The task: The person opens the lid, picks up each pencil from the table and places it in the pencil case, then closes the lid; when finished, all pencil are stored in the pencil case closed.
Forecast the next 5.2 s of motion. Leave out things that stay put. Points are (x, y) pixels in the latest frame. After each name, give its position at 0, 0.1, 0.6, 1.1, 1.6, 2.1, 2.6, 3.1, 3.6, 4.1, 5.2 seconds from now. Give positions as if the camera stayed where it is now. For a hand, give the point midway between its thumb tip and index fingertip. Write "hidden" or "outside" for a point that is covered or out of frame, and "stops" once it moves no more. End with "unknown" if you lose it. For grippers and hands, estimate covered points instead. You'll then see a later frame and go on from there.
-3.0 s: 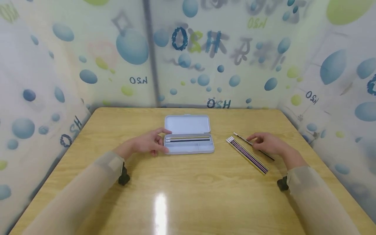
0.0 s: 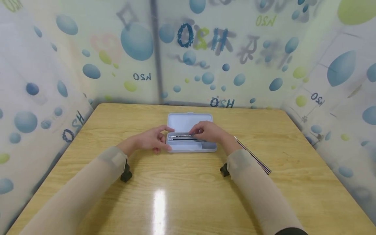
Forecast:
yellow pencil: (253, 154) (253, 154) (253, 154) (253, 154) (253, 154) (253, 154) (253, 154) (254, 153) (255, 150) (255, 148) (259, 141)
right hand: (189, 136) (188, 137) (189, 134) (218, 132) (242, 141) (246, 147) (246, 147) (247, 147) (246, 143) (245, 144) (255, 141)

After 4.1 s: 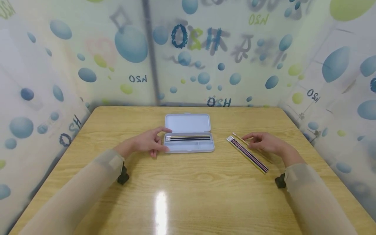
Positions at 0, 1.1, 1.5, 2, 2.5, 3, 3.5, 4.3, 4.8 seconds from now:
yellow pencil: (252, 147) (256, 140) (245, 132) (225, 132) (195, 136) (187, 138) stops
right hand: (242, 143) (252, 139) (241, 132) (220, 132) (197, 137) (185, 140) (186, 139) (231, 138) (241, 146)

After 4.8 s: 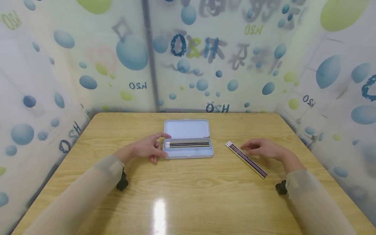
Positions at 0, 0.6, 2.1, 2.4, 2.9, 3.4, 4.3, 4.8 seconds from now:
dark patterned pencil: (248, 159) (248, 159) (250, 155) (251, 153) (251, 142) (224, 136) (187, 142) (186, 145)
right hand: (240, 150) (240, 151) (243, 152) (246, 153) (247, 142) (220, 137) (185, 143) (184, 143)

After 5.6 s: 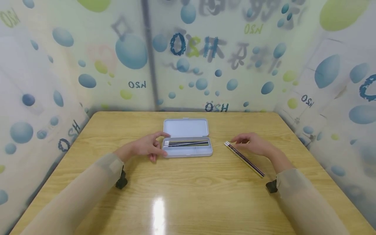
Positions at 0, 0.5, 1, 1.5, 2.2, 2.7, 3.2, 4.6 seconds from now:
red pencil: (245, 159) (245, 159) (245, 159) (246, 157) (248, 153) (249, 152) (252, 147) (208, 135)
right hand: (229, 144) (239, 151) (238, 151) (238, 151) (240, 148) (240, 148) (243, 144) (202, 136)

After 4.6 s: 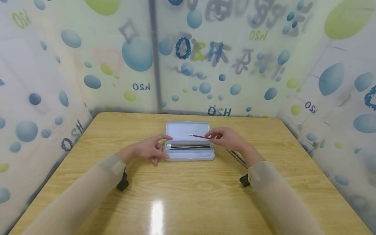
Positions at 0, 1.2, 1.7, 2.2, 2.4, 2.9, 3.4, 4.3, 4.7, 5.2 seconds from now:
red pencil: (211, 138) (192, 142) (189, 144) stops
dark blue pencil: (240, 159) (240, 159) (240, 159) (240, 159) (240, 159) (240, 159) (240, 159) (253, 158) (252, 156) (251, 154)
right hand: (205, 139) (189, 142) (185, 144) (198, 141) (212, 142) (238, 151) (241, 156) (241, 154) stops

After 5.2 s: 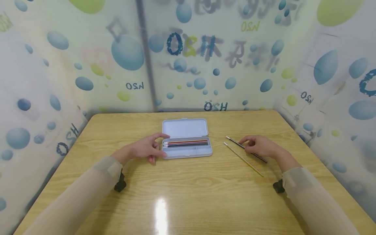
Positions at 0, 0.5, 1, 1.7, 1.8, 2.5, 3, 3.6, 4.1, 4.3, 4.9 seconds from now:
dark blue pencil: (246, 149) (240, 137) (220, 134) (189, 138) (187, 139) stops
right hand: (239, 147) (235, 136) (214, 134) (187, 139) (186, 139) (180, 140) (197, 139) (236, 150) (237, 155) stops

